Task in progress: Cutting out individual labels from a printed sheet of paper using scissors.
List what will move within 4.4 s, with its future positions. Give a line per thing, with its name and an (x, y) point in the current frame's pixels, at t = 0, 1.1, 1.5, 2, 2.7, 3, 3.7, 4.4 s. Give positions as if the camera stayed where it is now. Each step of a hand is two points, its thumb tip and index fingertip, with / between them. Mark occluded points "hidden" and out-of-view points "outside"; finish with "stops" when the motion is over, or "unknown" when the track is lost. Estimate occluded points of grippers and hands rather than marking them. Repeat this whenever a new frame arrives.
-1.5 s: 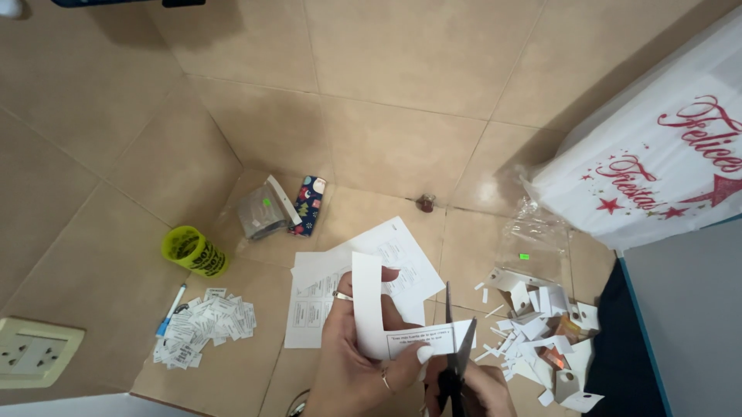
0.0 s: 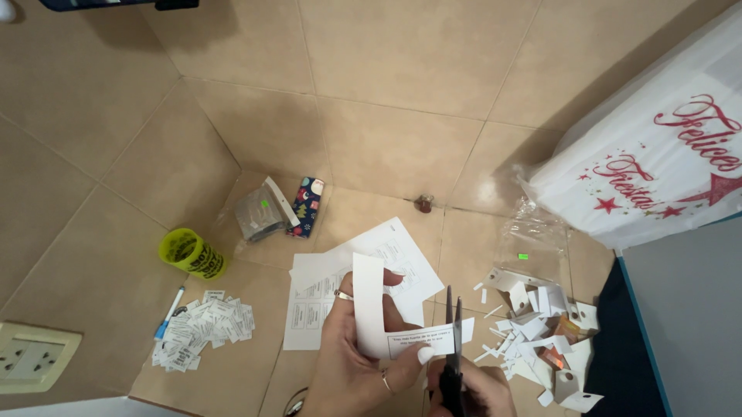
small printed paper label: (417, 342) (423, 321) (423, 323) (427, 326) (434, 333) stops
left hand: (425, 351)/(401, 284) (421, 325)/(386, 277) (411, 324)/(406, 290) (414, 329)/(410, 325) (424, 346)/(435, 326) (425, 346)/(436, 327) (426, 348)/(435, 329) (427, 348)/(431, 330)
right hand: (424, 392)/(433, 396) (431, 402)/(431, 392) (434, 412)/(434, 401) outside/(433, 401) (434, 411)/(434, 399) stops

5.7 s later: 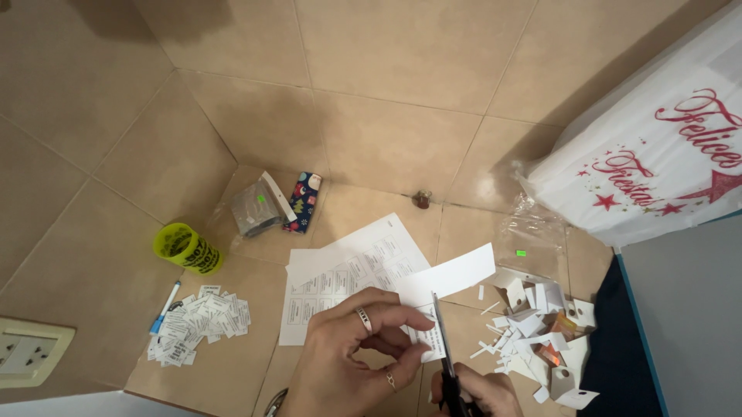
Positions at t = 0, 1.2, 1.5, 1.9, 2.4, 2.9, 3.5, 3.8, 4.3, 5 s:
black-handled scissors: (448, 366) (452, 363) (452, 363) (454, 365) (454, 365) (453, 364) (454, 358) (481, 324) (499, 365) (532, 398)
small printed paper label: (428, 331) (413, 333) (413, 337) (414, 342) (413, 341) (412, 341) (414, 329) (378, 298) hidden hidden
left hand: (422, 345)/(428, 328) (423, 332)/(435, 329) (419, 338)/(436, 336) (422, 341)/(438, 339) (423, 342)/(438, 339) (420, 339)/(438, 338) (428, 327)/(443, 326) (383, 303)/(397, 294) (258, 325)/(249, 311) (410, 375)/(445, 365)
right hand: (426, 407)/(438, 404) (439, 403)/(436, 386) (437, 411)/(432, 385) (435, 407)/(435, 393) (437, 410)/(439, 397) (435, 401)/(438, 397) (438, 392)/(443, 389) (460, 337)/(460, 341) (479, 380)/(487, 376) (508, 404)/(512, 398)

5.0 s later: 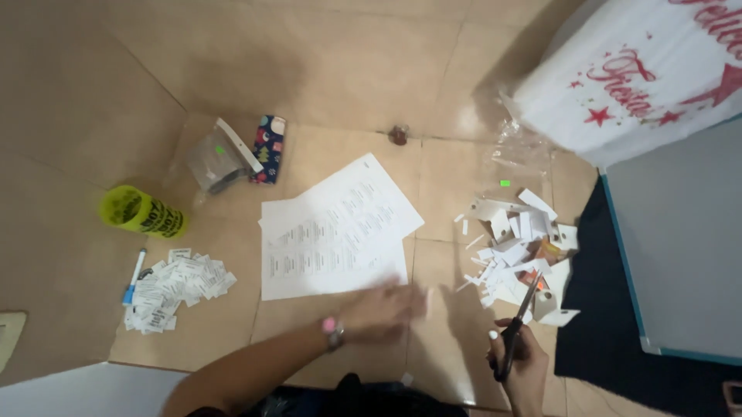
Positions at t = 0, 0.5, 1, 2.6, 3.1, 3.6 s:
black-handled scissors: (516, 324) (526, 339) (543, 325) hidden hidden (437, 274)
left hand: (396, 316)/(429, 303) (440, 347)/(453, 290) (517, 237)/(494, 224) outside outside (169, 257)/(172, 247)
right hand: (492, 333)/(496, 327) (501, 347)/(504, 342) (517, 330)/(518, 325) unknown

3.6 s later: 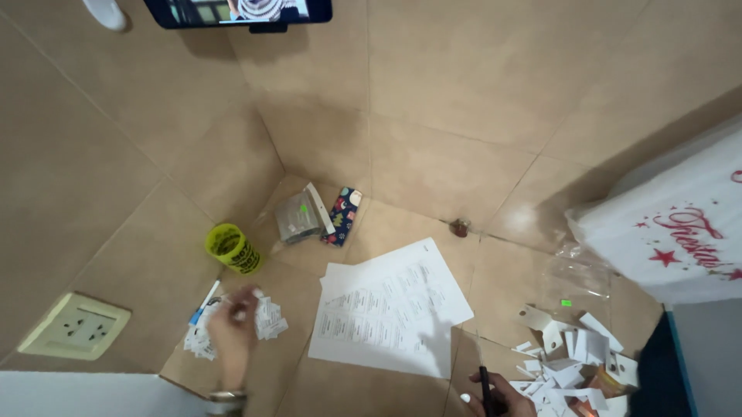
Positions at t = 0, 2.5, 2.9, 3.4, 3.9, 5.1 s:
black-handled scissors: (483, 376) (423, 353) (422, 350) (423, 350) (419, 342) (419, 334)
partly cut printed label sheet: (403, 293) (394, 331) (394, 330) (394, 332) (391, 328) (400, 318)
left hand: (253, 297)/(258, 289) outside outside (170, 80)/outside (296, 293)/(306, 288) (369, 347)/(358, 326)
right hand: (466, 395)/(473, 380) (427, 381)/(435, 357) (434, 382)/(434, 351) (439, 382)/(437, 351) (434, 374)/(433, 343) (432, 367)/(432, 338)

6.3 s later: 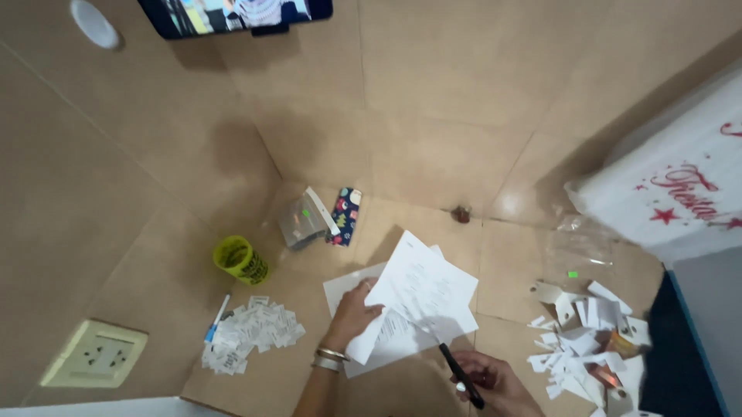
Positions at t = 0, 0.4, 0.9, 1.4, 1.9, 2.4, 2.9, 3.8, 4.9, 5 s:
black-handled scissors: (445, 351) (451, 365) (445, 359) (437, 359) (446, 342) (440, 326) (443, 319) stops
partly cut printed label sheet: (417, 293) (416, 305) (409, 305) (415, 301) (428, 309) (419, 322) stops
blank white paper rectangle: (364, 342) (371, 363) (366, 375) (370, 381) (366, 368) (358, 370) (407, 337) (431, 351) (430, 368) (432, 371)
left hand: (384, 307)/(377, 280) (395, 330)/(400, 281) (394, 348)/(410, 303) (398, 358)/(414, 310) (392, 347)/(404, 305) (370, 349)/(364, 288) (398, 312)/(378, 282) (426, 349)/(426, 337) (407, 365)/(428, 364) (421, 374)/(434, 368)
right hand: (460, 388)/(452, 358) (468, 391)/(457, 369) (466, 379)/(450, 357) (460, 382)/(441, 359) (465, 376)/(453, 350) (453, 353)/(452, 327) (431, 348)/(422, 329) (440, 345)/(430, 335) (429, 367)/(434, 358) (433, 369)/(433, 359)

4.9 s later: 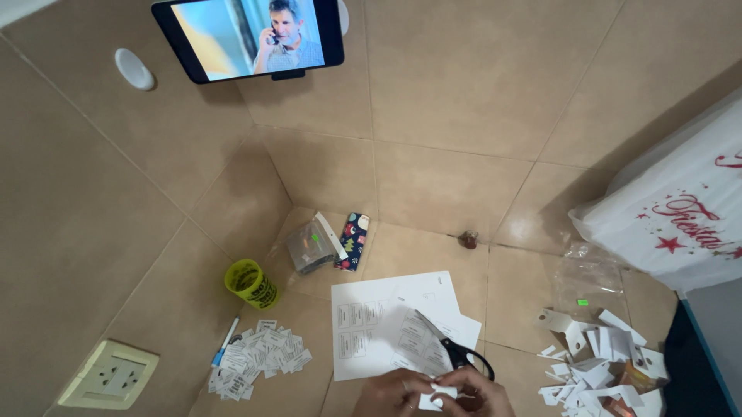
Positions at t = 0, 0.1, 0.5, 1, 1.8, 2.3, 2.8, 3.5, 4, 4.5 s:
blank white paper rectangle: (436, 396) (438, 400) (442, 399) (446, 403) (450, 388) (451, 390) (452, 391) (548, 354) hidden hidden
left hand: (412, 392)/(433, 391) (426, 402)/(439, 396) (438, 399)/(443, 384) (437, 402)/(437, 394) (100, 0)/(127, 26) (187, 22)/(149, 1) (214, 142)/(125, 70) (393, 369)/(395, 349) (396, 381)/(398, 367) (411, 354)/(379, 319)
right hand: (435, 396)/(440, 386) (439, 398)/(439, 387) (440, 396)/(440, 392) (453, 405)/(450, 406) (459, 383)/(455, 379) unknown

